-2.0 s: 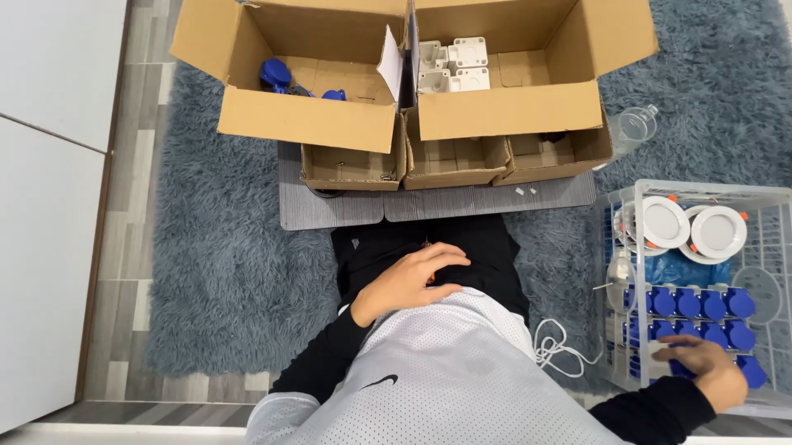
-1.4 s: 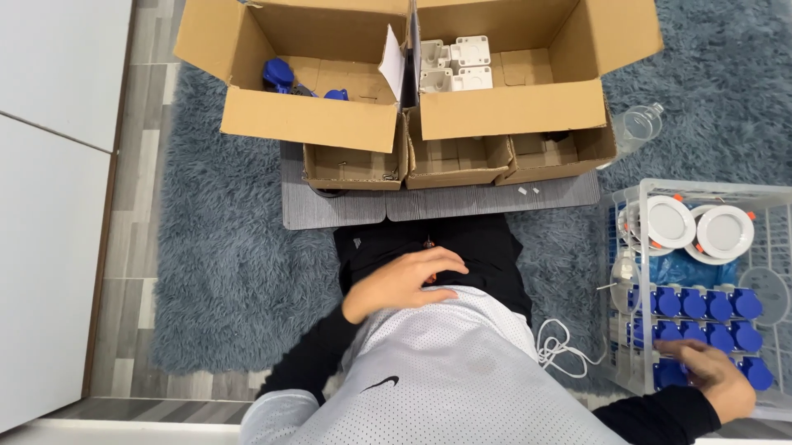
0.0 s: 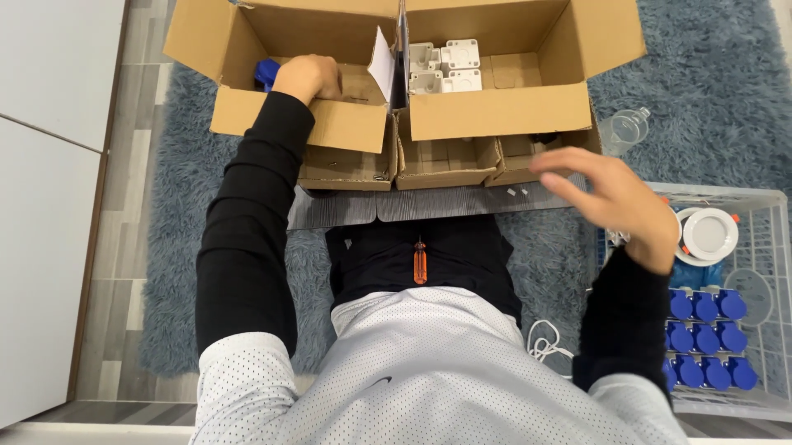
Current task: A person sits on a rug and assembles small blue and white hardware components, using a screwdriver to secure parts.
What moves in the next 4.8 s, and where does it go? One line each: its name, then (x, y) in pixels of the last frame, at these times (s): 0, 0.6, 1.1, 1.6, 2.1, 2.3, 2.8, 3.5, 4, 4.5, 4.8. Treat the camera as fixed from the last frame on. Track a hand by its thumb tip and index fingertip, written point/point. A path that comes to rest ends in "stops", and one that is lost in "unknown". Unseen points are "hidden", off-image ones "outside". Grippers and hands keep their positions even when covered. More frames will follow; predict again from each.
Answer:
blue socket with black terminal back: hidden (324, 54) (419, 233) (425, 214) (423, 209) (424, 210) (423, 207) (426, 200) (425, 206) stops
black rubber gasket: hidden hidden hidden (527, 162) (525, 181) (488, 204) (444, 233) (429, 211) stops
left hand: (323, 97)/(332, 90) (335, 76)/(334, 37) (431, 262)/(420, 229) (442, 233)/(429, 208) (443, 225)/(429, 203) (442, 225)/(426, 202) (433, 233)/(436, 231) (417, 212)/(420, 214) (414, 210)/(418, 211) (417, 212)/(420, 213) (420, 216)/(420, 218)
right hand: (547, 185)/(537, 170) (520, 147)/(535, 165) (510, 146)/(536, 161) (538, 166)/(533, 153) (539, 193)/(555, 161) (499, 216)/(507, 188) (455, 242)/(455, 223) (443, 214)/(442, 212) stops

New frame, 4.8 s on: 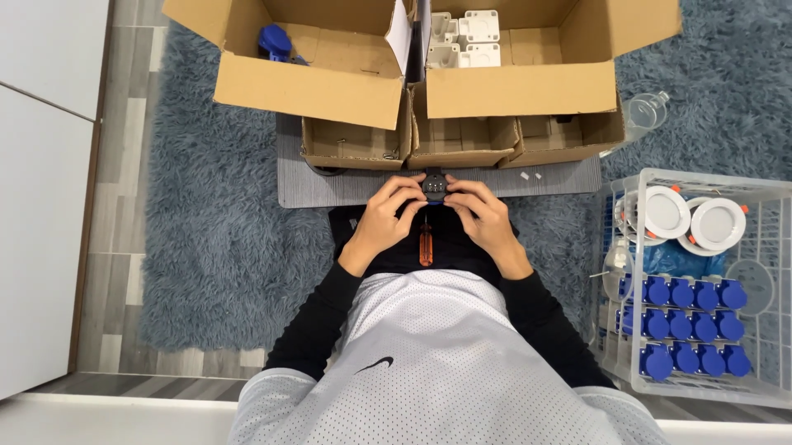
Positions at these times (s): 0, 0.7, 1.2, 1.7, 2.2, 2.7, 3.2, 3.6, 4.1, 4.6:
blue socket with black terminal back: (434, 189) (432, 193) (432, 185) (429, 183) (435, 198) (441, 201) (444, 206) (443, 211) (441, 200) (431, 202)
black rubber gasket: (434, 188) (432, 192) (433, 185) (430, 184) (435, 200) (442, 203) (445, 208) (444, 213) (441, 205) (431, 207)
left hand: (425, 198)/(425, 200) (434, 209)/(422, 181) (434, 204)/(418, 171) (434, 201)/(417, 169) (433, 215)/(426, 182) (433, 215)/(435, 186) (435, 209)/(436, 194) (432, 206)/(433, 197) (437, 225)/(430, 184) (433, 229)/(419, 189)
right hand: (449, 197)/(444, 197) (450, 201)/(447, 199) (448, 197)/(446, 198) (444, 195)/(443, 194) (454, 192)/(452, 186) (456, 193)/(457, 190) (459, 199)/(459, 193) (456, 202)/(457, 194) (468, 187)/(462, 182) (485, 160)/(482, 148)

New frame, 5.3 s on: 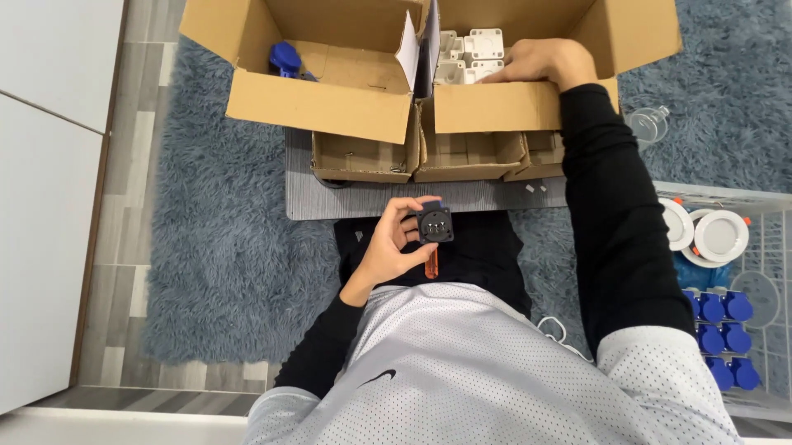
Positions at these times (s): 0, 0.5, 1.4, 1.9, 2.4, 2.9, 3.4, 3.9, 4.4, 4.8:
blue socket with black terminal back: (434, 224) (434, 223) (427, 227) (434, 243) (452, 252) (454, 254) (446, 288) (423, 251) (423, 245) (412, 241)
black rubber gasket: (434, 225) (434, 224) (428, 227) (438, 243) hidden hidden hidden hidden hidden hidden
white plastic socket housing: (485, 73) (493, 70) (539, 51) (486, 243) (475, 248) (476, 248) (456, 267) (428, 231) (432, 229) (421, 223)
left hand: (433, 253)/(419, 210) (432, 252)/(420, 210) (419, 241)/(411, 218) (446, 266)/(433, 223) (459, 271)/(458, 238) (460, 272)/(460, 245) (450, 314)/(461, 235) (443, 267)/(430, 213) (445, 258)/(434, 212) (433, 246)/(420, 210)
right hand: (480, 81)/(515, 74) (503, 79)/(514, 51) (540, 57)/(556, 25) (499, 249)/(489, 212) (478, 257)/(473, 221) (479, 256)/(469, 220) (470, 276)/(456, 231) (473, 225)/(466, 202) (445, 157)/(452, 158) (438, 155)/(447, 166)

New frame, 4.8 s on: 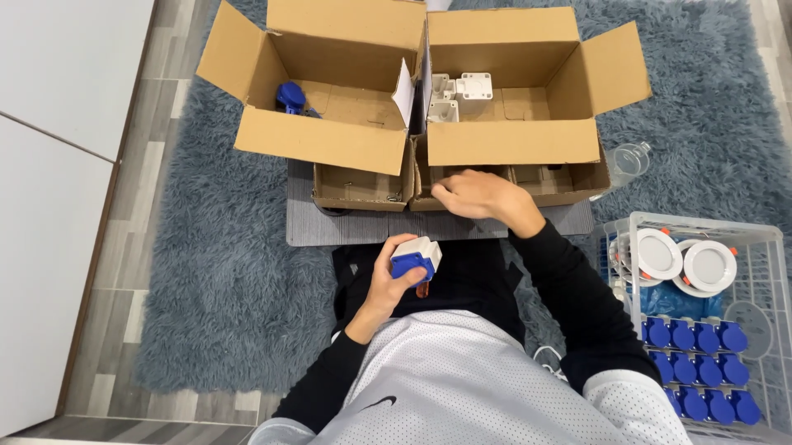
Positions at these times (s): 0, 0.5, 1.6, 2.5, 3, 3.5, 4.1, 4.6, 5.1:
blue socket with black terminal back: (411, 267) (412, 265) (422, 268) (411, 259) (417, 260) (434, 273) (449, 296) (438, 250) (442, 236)
white plastic socket housing: (420, 251) (421, 249) (429, 253) (424, 248) (428, 246) (434, 252) (451, 275) (440, 236) (437, 239)
left hand: (431, 272)/(419, 238) (433, 269)/(422, 237) (439, 269)/(427, 240) (422, 253)/(423, 232) (433, 257)/(429, 231) (455, 280)/(434, 237) (463, 304)/(462, 260) (451, 267)/(439, 228) (455, 255)/(435, 217)
right hand: (435, 187)/(444, 198) (425, 183)/(433, 186) (451, 179)/(474, 193) (444, 262)/(444, 249) (452, 260)/(450, 249) (452, 255)/(447, 249) (463, 251)/(450, 280) (454, 309)/(437, 303) (443, 288)/(433, 290)

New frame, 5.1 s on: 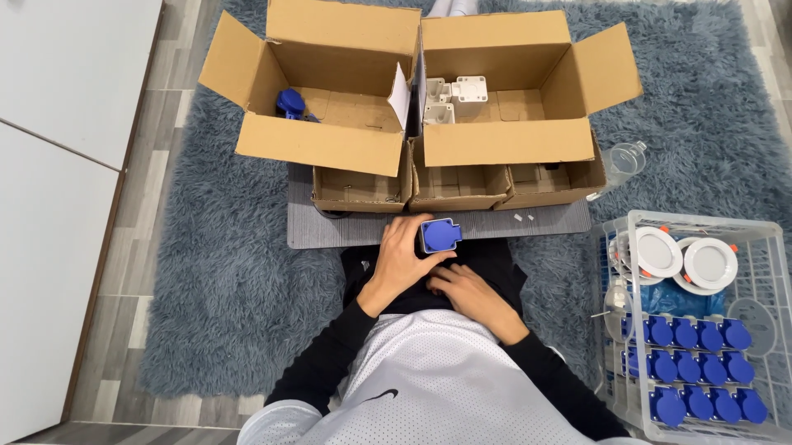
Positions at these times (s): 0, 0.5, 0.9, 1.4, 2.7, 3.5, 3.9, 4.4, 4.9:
orange-handled screwdriver: hidden (486, 269) (481, 210) (409, 179) (515, 198) (538, 187) (535, 152) (501, 156) (492, 160)
small metal screw: hidden hidden hidden hidden (381, 207) (419, 229) (461, 205) (451, 212) (449, 218)
left hand: (453, 255)/(432, 217) (449, 251)/(428, 210) (451, 246)/(429, 212) (447, 241)/(433, 208) (385, 210)/(386, 197) (413, 237)/(420, 225) (454, 248)/(444, 219) (455, 246)/(444, 226) (454, 249)/(444, 229)
right hand: (442, 289)/(432, 290) (502, 273)/(501, 257) (529, 207)/(566, 209) (416, 179)/(441, 163) (535, 195)/(564, 182) (540, 200)/(601, 144) (541, 157)/(589, 124) (493, 171)/(521, 117) (462, 171)/(498, 119)

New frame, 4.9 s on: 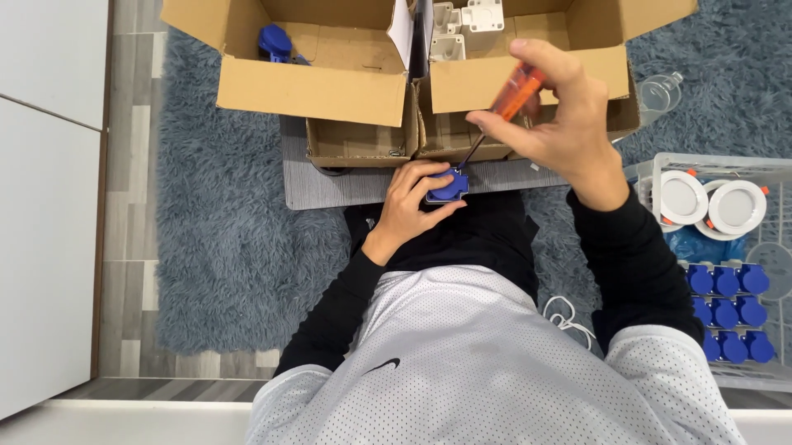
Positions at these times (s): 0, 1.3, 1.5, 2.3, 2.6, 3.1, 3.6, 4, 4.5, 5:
orange-handled screwdriver: (512, 99) (503, 126) (507, 119) (499, 126) (512, 125) (499, 122) (500, 125) stops
right hand: (473, 113)/(519, 44) (504, 149)/(497, 87) (474, 129)/(500, 74) (484, 148)/(487, 89) (463, 129)/(498, 74) (485, 145)/(479, 85) (512, 142)/(485, 61) (465, 147)/(478, 90) (511, 146)/(480, 83) (461, 129)/(487, 77)

